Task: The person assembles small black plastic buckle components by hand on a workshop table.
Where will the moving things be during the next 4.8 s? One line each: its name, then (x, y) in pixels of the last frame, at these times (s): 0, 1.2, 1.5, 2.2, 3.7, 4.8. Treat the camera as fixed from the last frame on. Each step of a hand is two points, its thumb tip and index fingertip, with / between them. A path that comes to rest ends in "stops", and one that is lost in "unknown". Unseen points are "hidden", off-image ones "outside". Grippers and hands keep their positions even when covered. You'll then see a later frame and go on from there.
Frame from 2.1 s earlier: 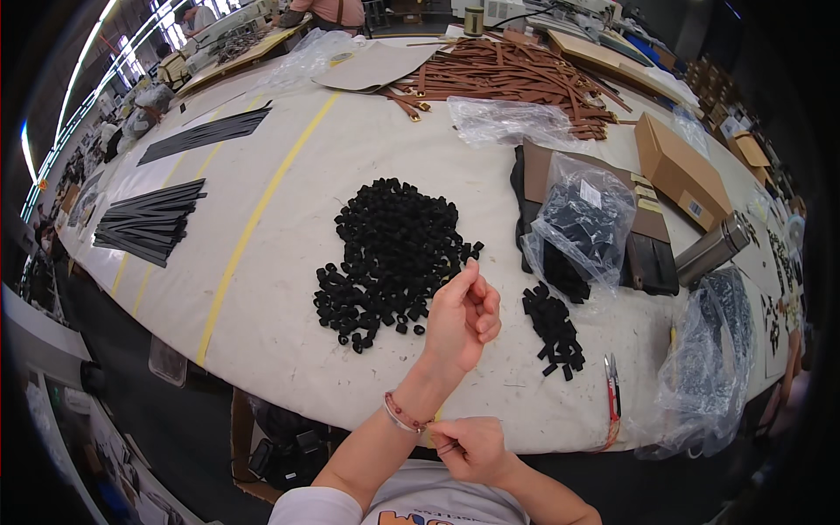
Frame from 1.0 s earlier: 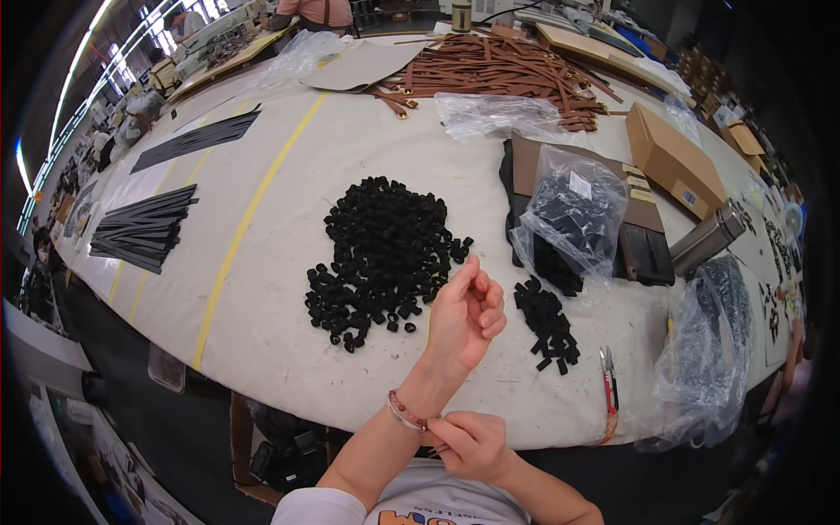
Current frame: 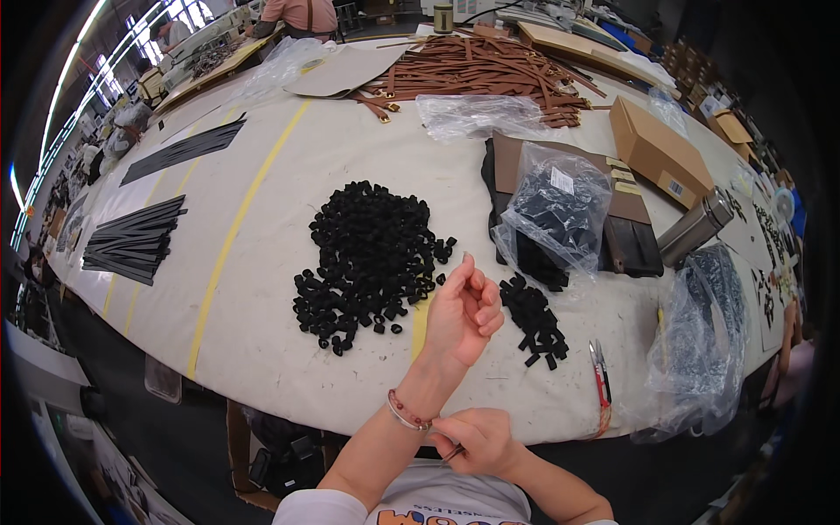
metal tweezers: (451, 453) (457, 458) (462, 449) (552, 334) hidden (521, 378)
left hand: (464, 256)/(474, 285) (470, 263)/(481, 293) (472, 261)/(481, 292) (535, 313)/(529, 279) (497, 354)/(503, 350) (493, 365)/(496, 371)
right hand: (439, 432)/(440, 423) (434, 441)/(438, 429) (434, 443)/(443, 429) (550, 340)/(557, 333) (506, 361)/(508, 352) (504, 372)/(508, 373)

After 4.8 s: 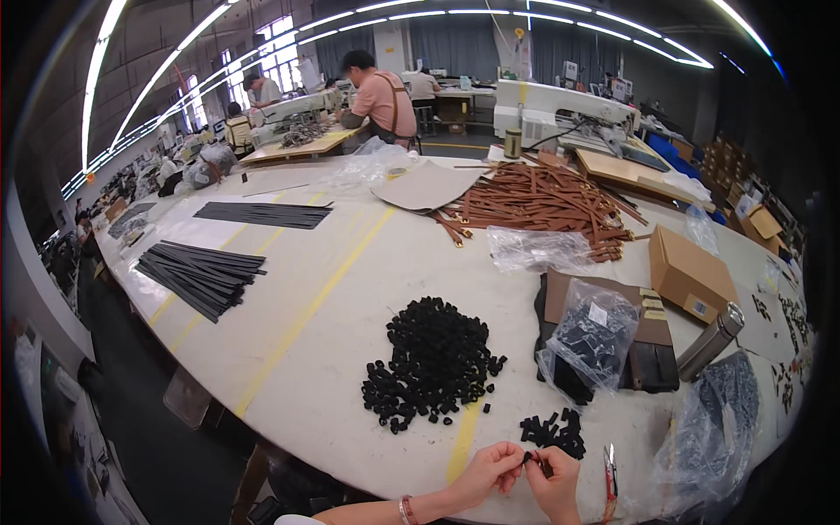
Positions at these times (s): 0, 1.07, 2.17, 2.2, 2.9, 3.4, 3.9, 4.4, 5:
metal tweezers: (542, 466) (544, 463) (527, 473) (526, 473) (523, 464) (516, 460) (505, 469) (503, 477) (503, 481)
small black loop piece: (528, 457) (532, 454) (515, 466) (515, 466) (504, 478) (501, 464) (497, 461) (496, 470) (497, 476)
left hand: (520, 454)/(522, 460) (526, 455)/(521, 457) (514, 469)/(513, 470) (512, 470)/(512, 470) (499, 479)/(498, 476) (495, 460)/(495, 460) (493, 459)/(502, 456) (491, 468)/(501, 465) (495, 470)/(503, 471)
right hand: (529, 460)/(532, 461) (535, 457)/(537, 456) (519, 470)/(523, 467) (518, 470)/(522, 467) (512, 478)/(515, 475) (515, 468)/(513, 469) (510, 476)/(500, 476) (508, 482)/(500, 484) (510, 484)/(501, 486)

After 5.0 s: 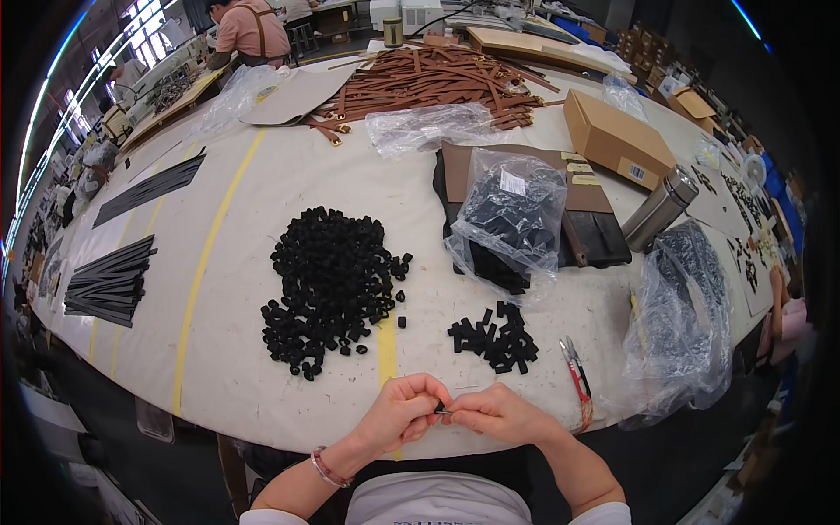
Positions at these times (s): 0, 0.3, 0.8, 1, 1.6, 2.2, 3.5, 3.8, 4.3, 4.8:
metal tweezers: (449, 413) (448, 415) (449, 388) (448, 394) (444, 391) (450, 390) (465, 369) (471, 378) (467, 386) (473, 381)
small black loop piece: (440, 408) (441, 411) (422, 379) (431, 389) (433, 388) (439, 390) hidden hidden hidden hidden
left hand: (435, 401)/(445, 401) (436, 406)/(446, 405) (414, 377)/(422, 372) (426, 385)/(434, 382) (433, 392)/(439, 385) (427, 385)/(445, 399) (437, 390)/(445, 384) (433, 386)/(437, 384) (443, 394)/(439, 396) (442, 405)/(444, 405)
right hand: (457, 416)/(449, 418) (457, 423)/(451, 428) (458, 395)/(457, 390) (456, 400)/(451, 396) (446, 403)/(453, 399) (452, 394)/(458, 382) (452, 388)/(452, 392) (452, 393)/(447, 391) (457, 386)/(459, 383) (452, 395)/(454, 390)

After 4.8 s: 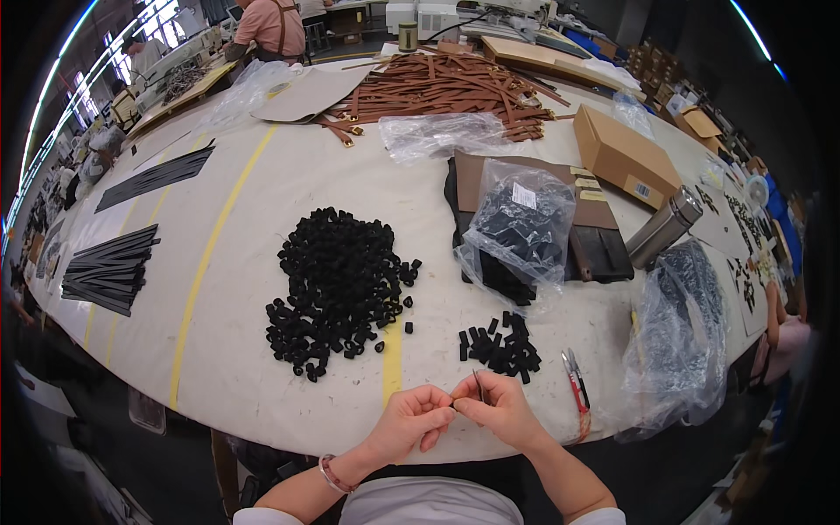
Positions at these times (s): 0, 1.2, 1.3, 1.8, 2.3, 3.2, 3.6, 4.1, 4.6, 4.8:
metal tweezers: (479, 388) (445, 393) (444, 394) (442, 413) (440, 396) (471, 367) (470, 357) (435, 346) (457, 380) (453, 393)
small black loop piece: (454, 406) (424, 400) (421, 395) (428, 407) (425, 394) (385, 370) (359, 357) stops
small black loop piece: (463, 353) (463, 353) (463, 353) (463, 353) (463, 353) (463, 353) (463, 353) (437, 351) (426, 388) (426, 394)
left hand: (448, 411)/(449, 411) (429, 397)/(422, 397) (428, 392)/(426, 390) (425, 408)/(437, 403) (424, 400)/(436, 393) (379, 370)/(392, 386) (392, 369)/(403, 383) (390, 370)/(399, 381) (423, 388)/(428, 376) (415, 386)/(419, 381)
right hand: (458, 402)/(460, 396) (442, 401)/(443, 398) (450, 400)/(447, 400) (448, 419)/(449, 417) (446, 403)/(451, 399) (457, 372)/(469, 367) (470, 359)/(477, 354) (445, 353)/(452, 346) (435, 388)/(439, 385) (442, 393)/(438, 380)

